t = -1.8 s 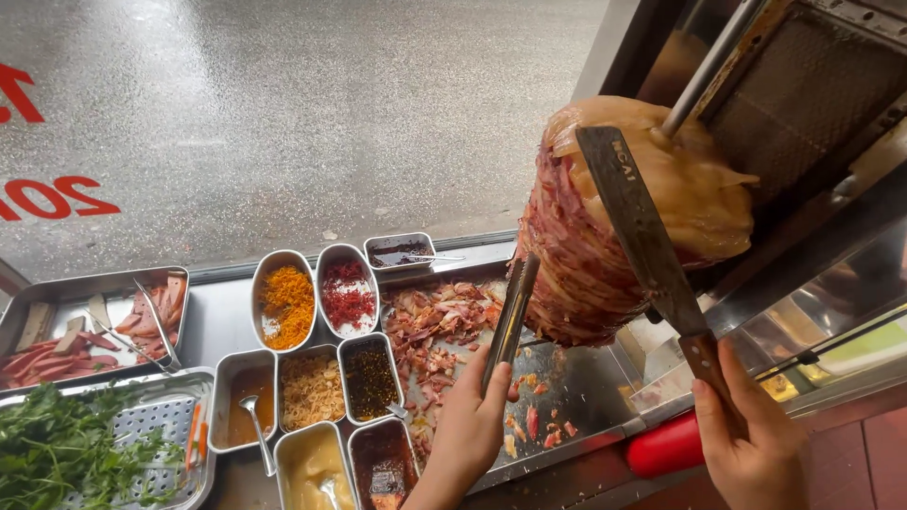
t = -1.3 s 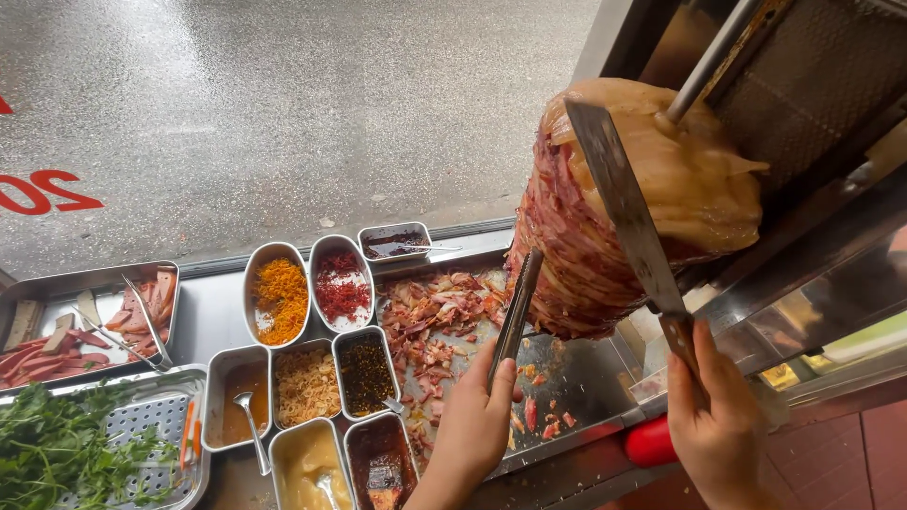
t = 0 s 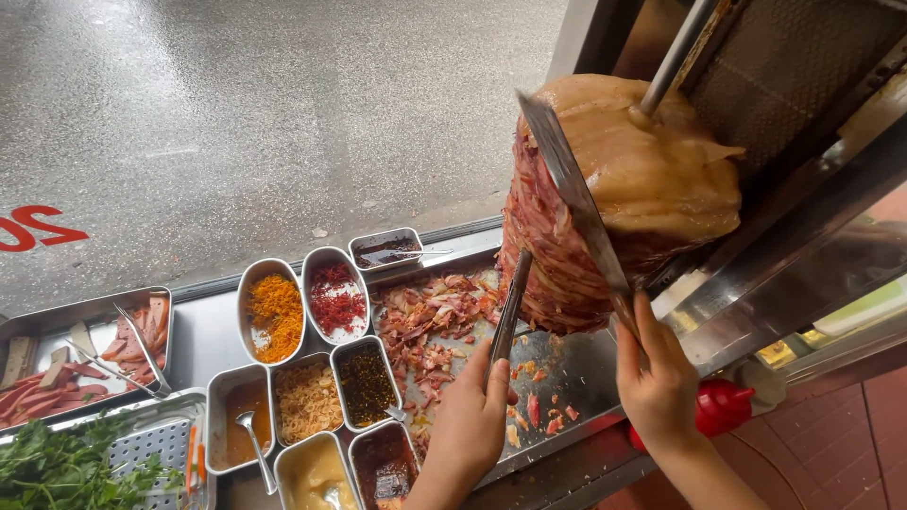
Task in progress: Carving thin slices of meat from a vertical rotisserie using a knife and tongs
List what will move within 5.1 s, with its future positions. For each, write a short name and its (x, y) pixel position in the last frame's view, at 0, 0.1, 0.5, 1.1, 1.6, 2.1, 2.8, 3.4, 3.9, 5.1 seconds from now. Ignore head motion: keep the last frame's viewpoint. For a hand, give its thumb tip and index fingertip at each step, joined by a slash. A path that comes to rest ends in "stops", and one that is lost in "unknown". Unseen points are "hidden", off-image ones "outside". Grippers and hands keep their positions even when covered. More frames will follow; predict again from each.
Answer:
long carving knife with wooden handle: (592, 229) (612, 276) (599, 260) (588, 258) (577, 239) (559, 228) (575, 309) (559, 306) (544, 291) (543, 351)
metal carving tongs: (509, 315) (509, 312) (509, 310) (511, 313) (514, 312) (514, 310) (505, 320) (497, 330) (485, 360) (482, 378)
left hand: (505, 363)/(498, 339) (505, 361)/(502, 340) (504, 361)/(498, 339) (507, 360)/(502, 339) (509, 361)/(513, 349) (508, 360)/(505, 342) (504, 365)/(497, 342) (495, 372)/(493, 356) (482, 384)/(497, 382) (482, 394)/(490, 376)
right hand: (619, 332)/(642, 301) (637, 373)/(657, 337) (626, 359)/(647, 324) (627, 355)/(643, 322) (609, 332)/(626, 301) (602, 322)/(611, 289) (610, 405)/(621, 366) (595, 393)/(602, 357) (577, 378)/(585, 343) (579, 440)/(582, 399)

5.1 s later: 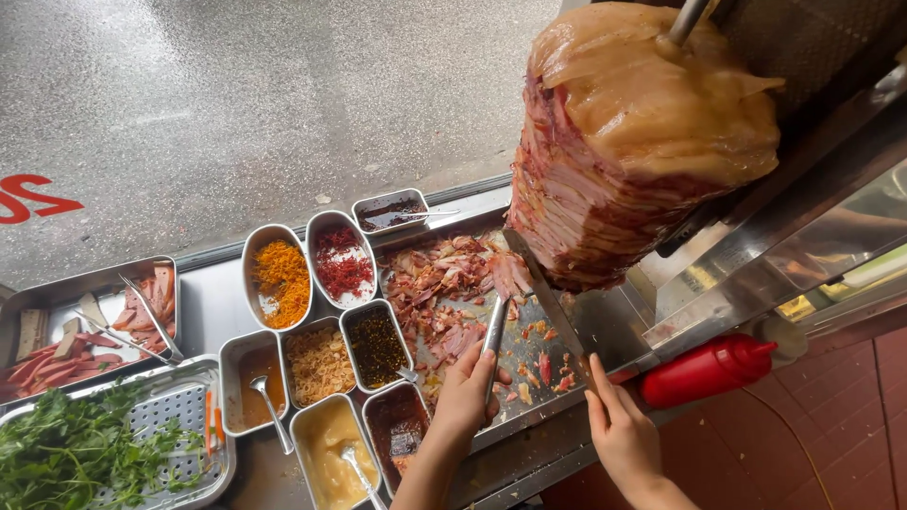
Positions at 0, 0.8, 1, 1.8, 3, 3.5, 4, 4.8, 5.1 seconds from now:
long carving knife with wooden handle: (554, 312) (568, 358) (605, 310) (610, 149) (595, 246) (588, 248) (576, 262) (560, 289) (529, 236)
metal carving tongs: (492, 340) (453, 361) (528, 334) (527, 309) (520, 299) (522, 299) (524, 303) (509, 333) (514, 324)
left hand: (492, 355)/(500, 337) (461, 388)/(433, 370) (533, 389)/(518, 363) (530, 354)/(513, 332) (523, 348)/(510, 325) (525, 349)/(522, 326) (527, 351)/(523, 329) (509, 354)/(524, 359) (512, 355)/(528, 356)
right hand: (590, 398)/(594, 359) (626, 440)/(622, 407) (641, 405)/(662, 371) (649, 269)/(672, 237) (635, 347)/(648, 314) (630, 345)/(642, 313) (613, 350)/(621, 317) (600, 379)/(604, 347) (571, 322)/(573, 290)

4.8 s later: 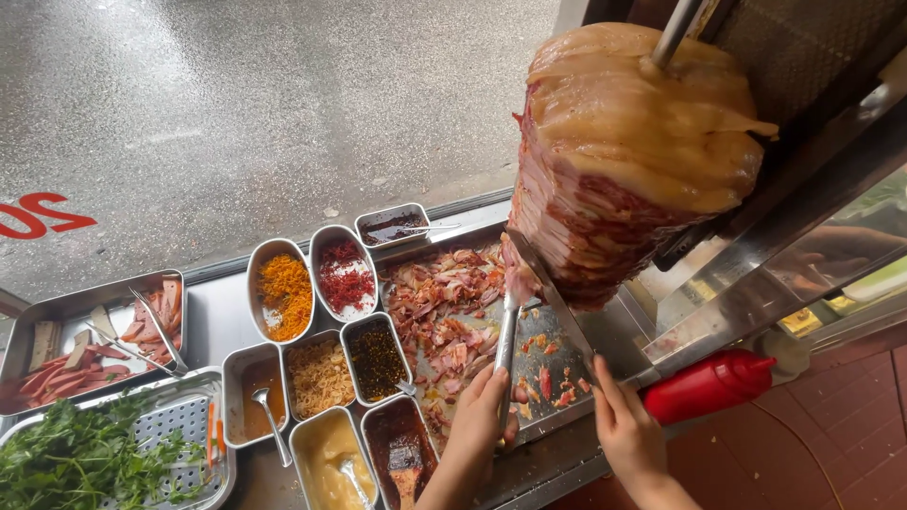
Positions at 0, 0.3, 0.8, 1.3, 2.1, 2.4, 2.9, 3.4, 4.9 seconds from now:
long carving knife with wooden handle: (557, 305) (525, 252) (529, 278) (523, 277) (543, 302) (536, 309) (570, 342) (532, 281) (650, 240)
metal carving tongs: (505, 348) (509, 340) (507, 343) (503, 344) (499, 329) (488, 340) (498, 343) (501, 340) (541, 325)
left hand: (504, 369)/(520, 375) (507, 371)/(523, 372) (505, 375)/(515, 361) (501, 374)/(511, 365) (498, 364)/(508, 358) (490, 375)/(489, 354) (499, 374)/(514, 371) (503, 370)/(508, 353) (553, 380)/(530, 348)
right hand: (597, 395)/(600, 362) (568, 337)/(569, 305) (577, 367)/(573, 332) (563, 359)/(559, 322) (583, 386)/(583, 348) (582, 396)/(578, 359) (618, 435)/(625, 405) (573, 364)/(573, 326) (679, 336)/(704, 302)

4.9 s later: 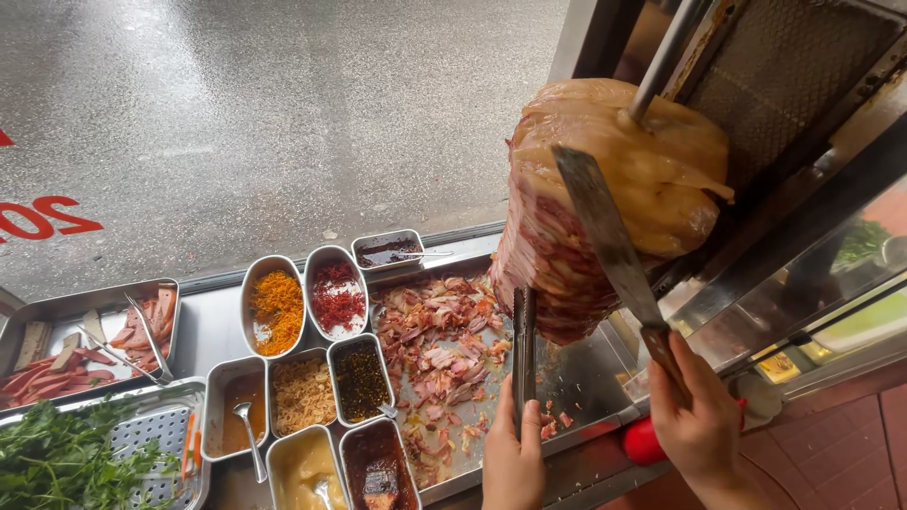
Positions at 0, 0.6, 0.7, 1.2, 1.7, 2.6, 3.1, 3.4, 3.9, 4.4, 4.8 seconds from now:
long carving knife with wooden handle: (628, 275) (586, 200) (583, 201) (563, 197) (552, 193) (554, 227) (557, 246) (564, 283) (561, 301) (554, 338) (549, 338)
metal carving tongs: (524, 351) (508, 344) (508, 344) (507, 345) (505, 345) (503, 345) (504, 345) (504, 343) (506, 347) (492, 362) (503, 372)
left hand: (533, 405)/(513, 374) (513, 394)/(493, 365) (513, 393)/(493, 363) (511, 394)/(491, 366) (508, 393)/(489, 366) (505, 394)/(492, 363) (507, 395)/(492, 364) (509, 396)/(496, 363) (510, 397)/(492, 362) (499, 408)/(487, 377) (505, 410)/(517, 404)
right hand: (654, 368)/(675, 336) (611, 309)/(636, 276) (606, 309)/(629, 278) (591, 304)/(610, 271) (585, 295)/(600, 267) (590, 327)/(600, 298) (595, 341)/(602, 313) (593, 389)/(604, 352) (591, 402)/(604, 365) (588, 427)/(594, 392) (583, 426)/(590, 387)

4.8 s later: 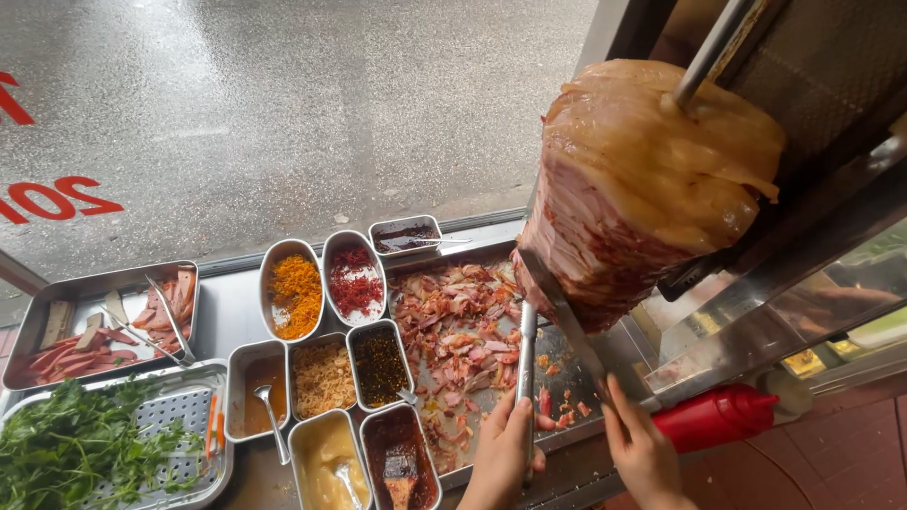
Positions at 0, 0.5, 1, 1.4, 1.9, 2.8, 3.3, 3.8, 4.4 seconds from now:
long carving knife with wooden handle: (571, 329) (570, 347) (570, 354) (549, 323) (542, 339) (681, 284) (650, 271) (616, 253) (598, 234)
metal carving tongs: (526, 363) (528, 369) (524, 375) (515, 366) (494, 386) (544, 338) (540, 332) (552, 302) (548, 317)
left hand: (528, 401)/(539, 394) (526, 402)/(533, 381) (524, 408)/(537, 397) (515, 396)/(519, 378) (497, 424)/(474, 404) (553, 385)/(541, 357) (548, 391)/(531, 352) (560, 364)/(545, 321) (558, 370)/(542, 324)
right hand: (605, 417)/(613, 379) (608, 427)/(609, 394) (612, 439)/(613, 408) (592, 409)/(589, 373) (585, 421)/(587, 382) (708, 384)/(739, 357) (677, 365)/(701, 339) (648, 352)/(668, 325) (631, 330)/(646, 300)

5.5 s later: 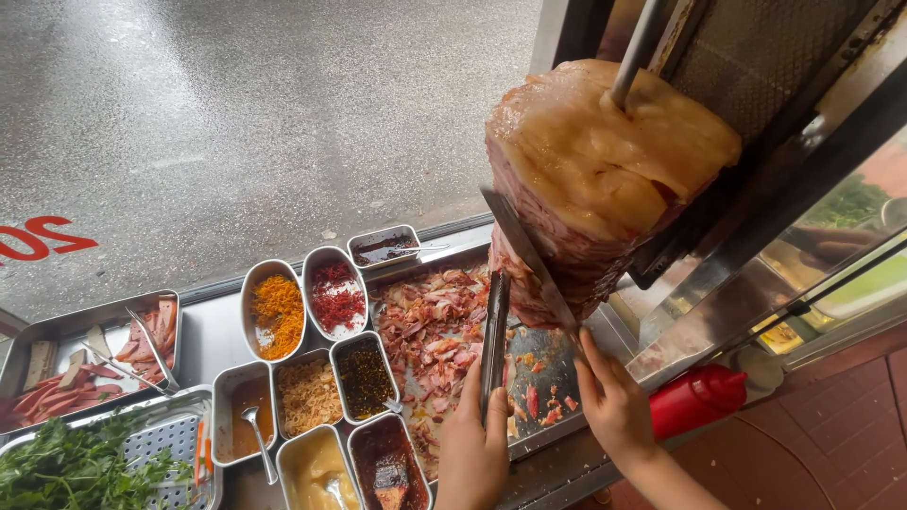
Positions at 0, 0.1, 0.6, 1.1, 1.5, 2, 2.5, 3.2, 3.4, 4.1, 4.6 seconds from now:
long carving knife with wooden handle: (543, 279) (559, 316) (558, 334) (549, 337) (546, 340) (545, 362) (623, 287) (578, 258) (555, 223) (558, 251) (564, 289)
metal carving tongs: (495, 340) (496, 339) (490, 368) (498, 358) (500, 354) (496, 367) (522, 349) (496, 335) (499, 333) (501, 337) (503, 347)
left hand: (501, 392)/(481, 357) (500, 390)/(488, 356) (496, 407)/(487, 383) (502, 390)/(500, 365) (505, 391)/(500, 368) (502, 408)/(492, 384) (536, 397)/(524, 369) (503, 376)/(510, 360) (505, 378)/(498, 354) (508, 387)/(494, 357) (511, 388)/(495, 357)
right hand: (579, 368)/(584, 337) (597, 404)/(605, 370) (598, 414)/(602, 382) (589, 415)/(591, 385) (587, 419)/(585, 388) (592, 443)/(585, 407) (652, 387)/(678, 357) (622, 349)/(632, 324) (595, 311)/(607, 288) (604, 341)/(611, 316) (607, 383)/(618, 351)

